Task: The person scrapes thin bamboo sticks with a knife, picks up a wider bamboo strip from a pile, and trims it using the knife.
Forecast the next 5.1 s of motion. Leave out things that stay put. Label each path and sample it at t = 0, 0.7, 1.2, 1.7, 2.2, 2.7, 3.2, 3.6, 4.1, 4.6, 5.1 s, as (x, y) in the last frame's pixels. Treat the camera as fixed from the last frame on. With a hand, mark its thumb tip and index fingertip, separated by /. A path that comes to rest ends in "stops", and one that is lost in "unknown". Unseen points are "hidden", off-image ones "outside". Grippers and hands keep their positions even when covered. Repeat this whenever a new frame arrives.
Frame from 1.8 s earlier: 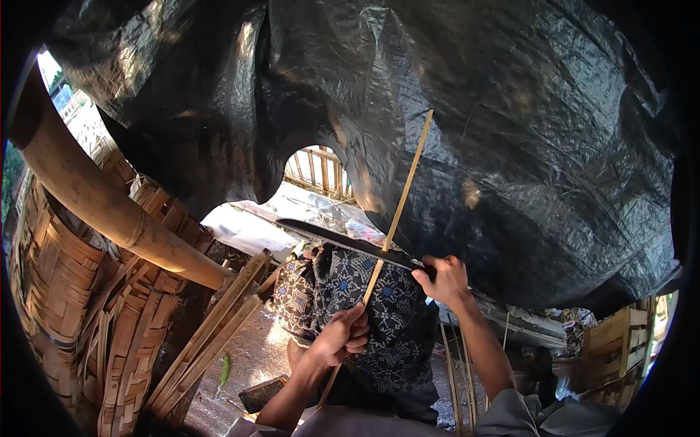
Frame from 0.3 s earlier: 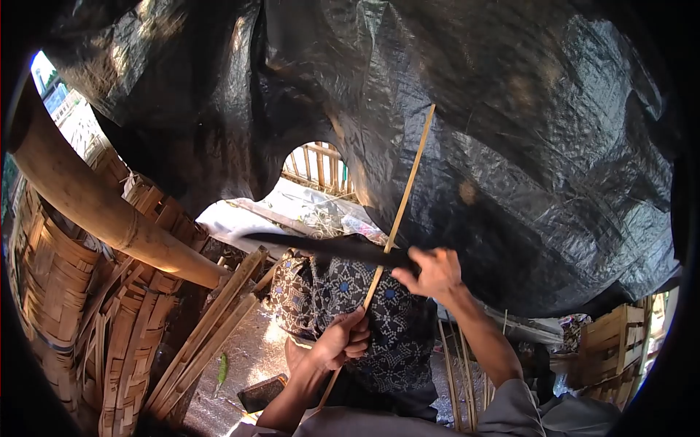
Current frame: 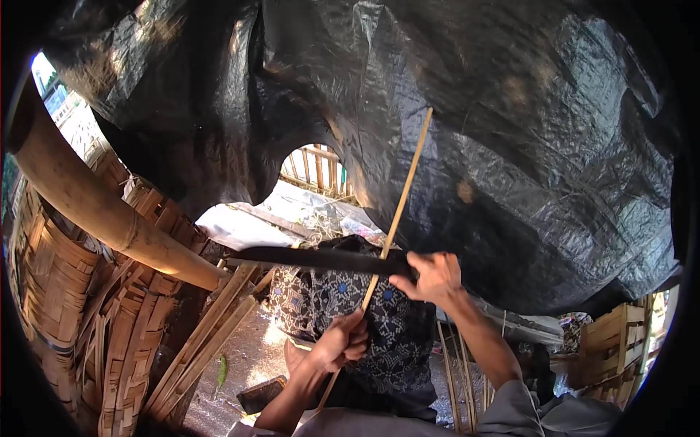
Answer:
long dark knife: (326, 260) (329, 286) (338, 244) (351, 240) (340, 273) (333, 304) (324, 322) (336, 268) (378, 202) (345, 280) (416, 233)
thin bamboo stick: (383, 259) (384, 261) (383, 261) (382, 263) (386, 259) (385, 262) (384, 265) (382, 269) (381, 275) stops
left hand: (361, 309)/(349, 332) (362, 313)/(352, 335) (361, 313)/(351, 336) (360, 314)/(350, 336) (361, 313)/(351, 337) (360, 314)/(349, 337) (358, 315)/(348, 337) (358, 317)/(348, 339) (355, 322)/(344, 345) (353, 327)/(341, 349) (351, 329)/(343, 351)
right hand: (389, 281)/(410, 262) (391, 287)/(415, 268) (398, 273)/(419, 258) (407, 264)/(427, 253) (403, 281)/(422, 264) (392, 303)/(418, 284) (380, 328)/(411, 307) (393, 299)/(420, 288) (421, 252)/(439, 252) (402, 294)/(423, 283) (432, 288)/(434, 291)

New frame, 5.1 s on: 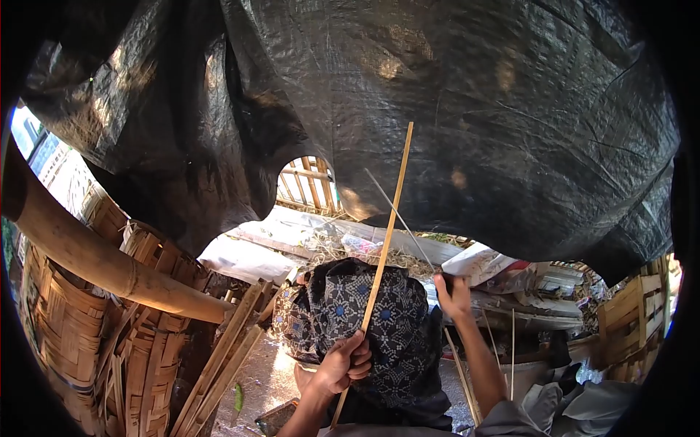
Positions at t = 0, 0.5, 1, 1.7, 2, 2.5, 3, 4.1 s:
long dark knife: (407, 227) (434, 268) (415, 273) (416, 279) (389, 291) (351, 302) (371, 271) (346, 316)
thin bamboo stick: (380, 273) (380, 268) (376, 268) (361, 251) (374, 262) (373, 286) (372, 290) (366, 291)
left hand: (359, 330)/(354, 353) (348, 343)/(349, 356) (373, 286)/(364, 279) (354, 285)/(364, 287) (361, 301)/(370, 299) (360, 327)/(366, 332) (362, 332)/(367, 335) (356, 327)/(367, 332)
right hand: (434, 277)/(437, 280) (447, 320)/(443, 335) (437, 330)/(436, 344) (437, 339)/(436, 349) (433, 341)/(438, 342) (407, 321)/(432, 309) (418, 306)/(435, 292) (406, 331)/(431, 314)

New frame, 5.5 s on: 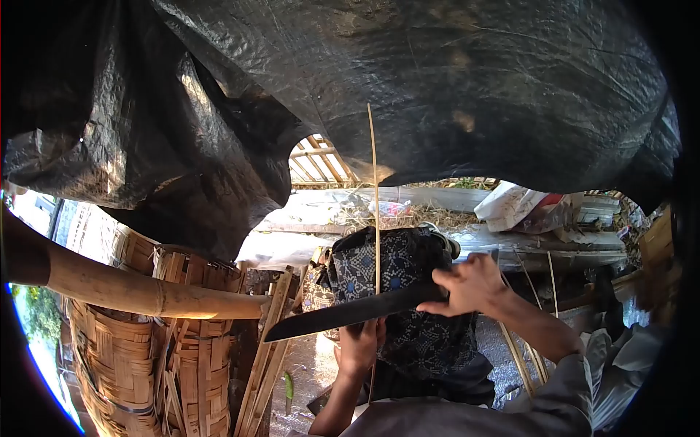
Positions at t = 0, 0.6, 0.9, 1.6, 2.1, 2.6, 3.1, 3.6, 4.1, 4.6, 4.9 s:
long dark knife: (361, 310) (369, 220) (353, 304) (376, 210) (357, 291) (355, 288) (357, 262) (371, 238) (363, 251) (356, 257) (357, 210)
thin bamboo stick: (378, 257) (375, 263) (377, 258) (372, 268) (374, 267) (376, 266) (376, 278) (377, 274) (384, 261) (384, 250) (383, 246)
left hand: (374, 305)/(386, 308) (373, 305)/(385, 305) (373, 308)/(385, 309) (368, 319)/(381, 322) (371, 329)/(375, 327) (366, 332)/(370, 330) (368, 313)/(379, 312) (371, 308)/(376, 304) (381, 313)/(373, 298) (386, 297)/(376, 277) (387, 280)/(378, 263)
right hand: (422, 309)/(447, 276) (422, 243)/(450, 233) (415, 301)/(437, 266) (425, 230)/(454, 218) (420, 290)/(445, 256) (417, 285)/(443, 252) (422, 271)/(444, 241) (432, 255)/(453, 237) (429, 246)/(452, 225) (423, 243)/(448, 218) (418, 215)/(442, 194)

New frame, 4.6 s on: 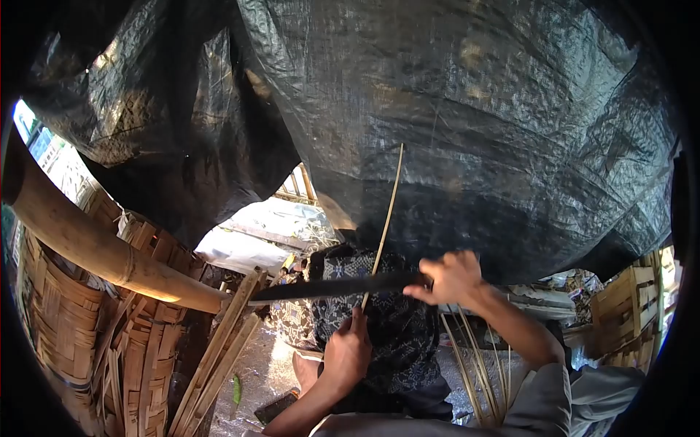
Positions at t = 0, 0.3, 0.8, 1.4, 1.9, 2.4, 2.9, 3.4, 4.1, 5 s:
long dark knife: (341, 286) (351, 244) (369, 206) (422, 228) (370, 225) (375, 223) (383, 221) (391, 223) stops
thin bamboo stick: (370, 286) (369, 282) (367, 275) (361, 278) (368, 277) (363, 279) (350, 287) (313, 291) (200, 323) (217, 347)
left hand: (363, 328)/(357, 309) (368, 314)/(362, 297) (365, 305)/(364, 305) (362, 274)/(371, 286) (364, 288)/(376, 301) (359, 298)/(368, 306) (322, 333)/(330, 336) (299, 330)/(299, 327) (192, 354)/(188, 357) (233, 352)/(226, 343)
right hand: (407, 289)/(430, 270) (408, 263)/(430, 248) (419, 236)/(429, 235) (446, 289)/(443, 299) (418, 277)/(426, 282) (406, 288)/(416, 277) (404, 286)/(412, 275) (408, 290)/(417, 280) (410, 290)/(421, 280) (410, 292)/(422, 282)

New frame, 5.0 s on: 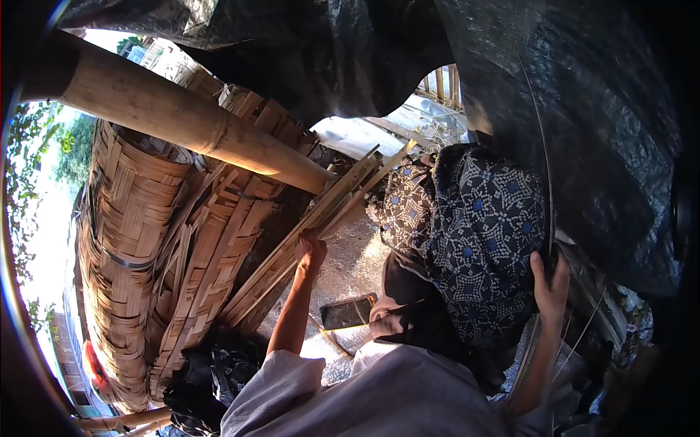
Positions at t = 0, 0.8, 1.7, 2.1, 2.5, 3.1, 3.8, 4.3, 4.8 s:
long dark knife: (546, 158) (546, 164) (546, 212) (551, 189) (557, 193) (563, 184) (559, 184) (559, 185) (567, 183)
wide bamboo strip: hidden (304, 227) (295, 219) (390, 172) (429, 170) (361, 198) (358, 222) (344, 223) (384, 199)
left hand: (319, 239)/(315, 229) (332, 203)/(324, 196) (308, 210)/(302, 210) (399, 177)/(389, 162) (453, 166)/(437, 162) (363, 192)/(353, 181) (346, 248)/(334, 231) (344, 232)/(338, 230) (366, 240)/(372, 255)
right hand: (535, 253)/(549, 245) (530, 256)/(546, 242) (529, 262)/(541, 254) (534, 266)/(540, 261) (531, 269)/(540, 261) (533, 266)/(546, 257) (536, 265)/(550, 256) (537, 266)/(543, 268) (545, 272)/(549, 265)

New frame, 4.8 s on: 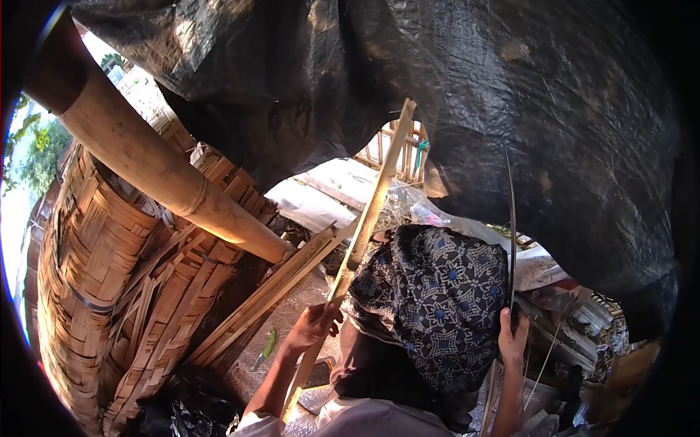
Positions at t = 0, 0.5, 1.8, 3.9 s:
long dark knife: (513, 235) (491, 225) (416, 292) (509, 200)
wide bamboo strip: (350, 268) (354, 277) (476, 287) (407, 284)
left hand: (335, 305)/(339, 320) (337, 315)/(332, 327) (365, 362)/(363, 356) (358, 351)/(369, 345)
right hand: (504, 310)/(507, 305) (500, 307)/(507, 302) (474, 328)/(503, 314) (538, 241)/(542, 236)

